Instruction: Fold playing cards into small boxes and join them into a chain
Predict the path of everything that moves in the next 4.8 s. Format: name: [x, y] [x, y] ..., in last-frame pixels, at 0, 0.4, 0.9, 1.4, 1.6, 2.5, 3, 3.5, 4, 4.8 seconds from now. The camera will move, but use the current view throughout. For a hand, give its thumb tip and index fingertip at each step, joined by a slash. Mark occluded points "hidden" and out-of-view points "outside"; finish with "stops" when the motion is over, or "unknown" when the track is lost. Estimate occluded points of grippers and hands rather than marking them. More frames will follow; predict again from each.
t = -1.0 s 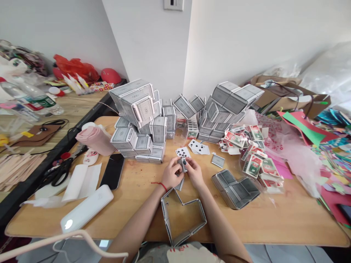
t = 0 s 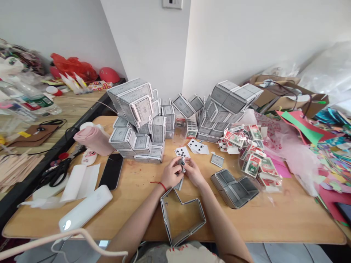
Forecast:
left hand: [180, 173]/[180, 176] [181, 173]/[180, 176] [182, 170]/[180, 176] [182, 167]/[179, 169] [180, 168]/[179, 163] [183, 175]/[182, 162] [176, 171]/[175, 159] [175, 172]/[175, 160] stops
right hand: [184, 164]/[184, 160] [184, 165]/[187, 160] [183, 168]/[192, 157] [181, 170]/[190, 156] [183, 166]/[192, 155] [188, 168]/[190, 157] [183, 169]/[180, 163] [182, 167]/[184, 175] [185, 165]/[180, 167] [182, 168]/[180, 163]

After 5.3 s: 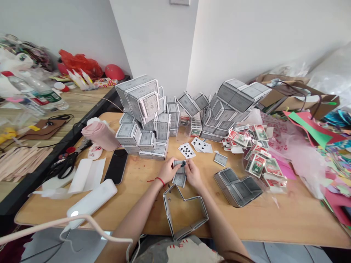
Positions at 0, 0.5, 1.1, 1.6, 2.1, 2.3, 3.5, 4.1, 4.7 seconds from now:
black-suit playing card: [186, 151] [186, 151] [186, 151] [187, 150] [185, 156] [184, 159] [180, 157] stops
black-suit playing card: hidden hidden hidden hidden [187, 148] [187, 148] [190, 151] [195, 150] [188, 157]
left hand: [180, 166]/[179, 163] [181, 163]/[175, 168] [180, 164]/[173, 170] [173, 159]/[173, 170] [178, 161]/[177, 154] [178, 162]/[177, 163] [175, 161]/[173, 165] [174, 161]/[173, 165] [177, 161]/[172, 150]
right hand: [185, 164]/[184, 165] [186, 162]/[184, 166] [192, 159]/[193, 156] [190, 159]/[196, 153] [192, 165]/[196, 154] [190, 165]/[194, 155] [192, 158]/[200, 151] [199, 157]/[199, 158] [192, 160]/[191, 155]

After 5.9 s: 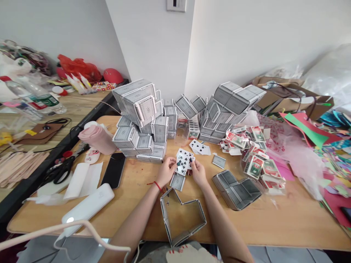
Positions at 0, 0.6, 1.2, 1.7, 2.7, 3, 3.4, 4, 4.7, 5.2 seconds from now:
black-suit playing card: [190, 162] [187, 165] [188, 165] [188, 164] hidden hidden hidden hidden [177, 166] hidden
left hand: [177, 165]/[176, 161] [178, 164]/[179, 164] [177, 165]/[177, 169] [177, 164]/[178, 168] [178, 165]/[177, 170] [178, 165]/[176, 170] [178, 166]/[177, 170] [178, 166]/[176, 171] [176, 168]/[178, 170] [179, 170]/[180, 171]
right hand: [191, 160]/[190, 167] [187, 164]/[187, 169] [186, 164]/[189, 171] [187, 165]/[187, 171] [186, 166]/[187, 169] stops

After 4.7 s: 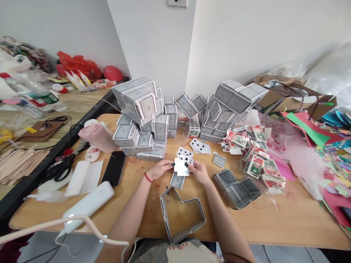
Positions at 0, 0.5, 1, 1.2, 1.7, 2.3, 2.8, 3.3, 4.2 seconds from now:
left hand: [176, 166]/[177, 169] [179, 169]/[180, 169] [183, 168]/[180, 169] [183, 168]/[179, 170] [181, 164]/[177, 168] [179, 161]/[177, 170] [176, 160]/[176, 167] [176, 161]/[175, 170] [179, 165]/[177, 174]

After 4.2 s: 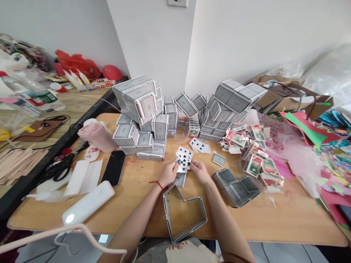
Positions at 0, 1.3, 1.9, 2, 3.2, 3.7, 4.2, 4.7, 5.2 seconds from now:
black-suit playing card: [183, 164] [180, 161] [180, 161] [180, 161] [177, 159] [179, 161] [179, 162] stops
left hand: [179, 164]/[177, 173] [178, 166]/[179, 168] [180, 169]/[180, 171] [180, 169]/[180, 170] [175, 163]/[178, 164] [176, 163]/[177, 169] [177, 164]/[176, 170] [178, 164]/[175, 173] [173, 161]/[174, 165]
right hand: [188, 164]/[184, 163] [186, 160]/[185, 163] [185, 158]/[185, 163] [185, 158]/[185, 163] [184, 159]/[182, 160] [184, 157]/[184, 163] [185, 157]/[184, 165] [185, 159]/[184, 168] [183, 160]/[182, 164]

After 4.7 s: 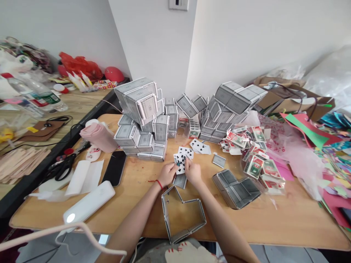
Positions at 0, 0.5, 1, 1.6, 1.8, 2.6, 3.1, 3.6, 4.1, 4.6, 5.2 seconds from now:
left hand: [179, 165]/[175, 173] [174, 162]/[175, 166] [177, 161]/[177, 167] [175, 158]/[174, 155] [175, 159]/[175, 155] [176, 160]/[175, 155] [176, 161]/[177, 158] [175, 162]/[177, 161] [174, 162]/[177, 163] [177, 165]/[179, 160] [177, 163]/[178, 162]
right hand: [186, 159]/[185, 168] [184, 161]/[182, 165] [186, 159]/[188, 169] [185, 160]/[184, 154] [185, 160]/[184, 155] [185, 161]/[186, 158] [185, 162]/[186, 158] [185, 162]/[184, 162] [185, 160]/[183, 163] [182, 162]/[183, 166] [180, 165]/[181, 166]

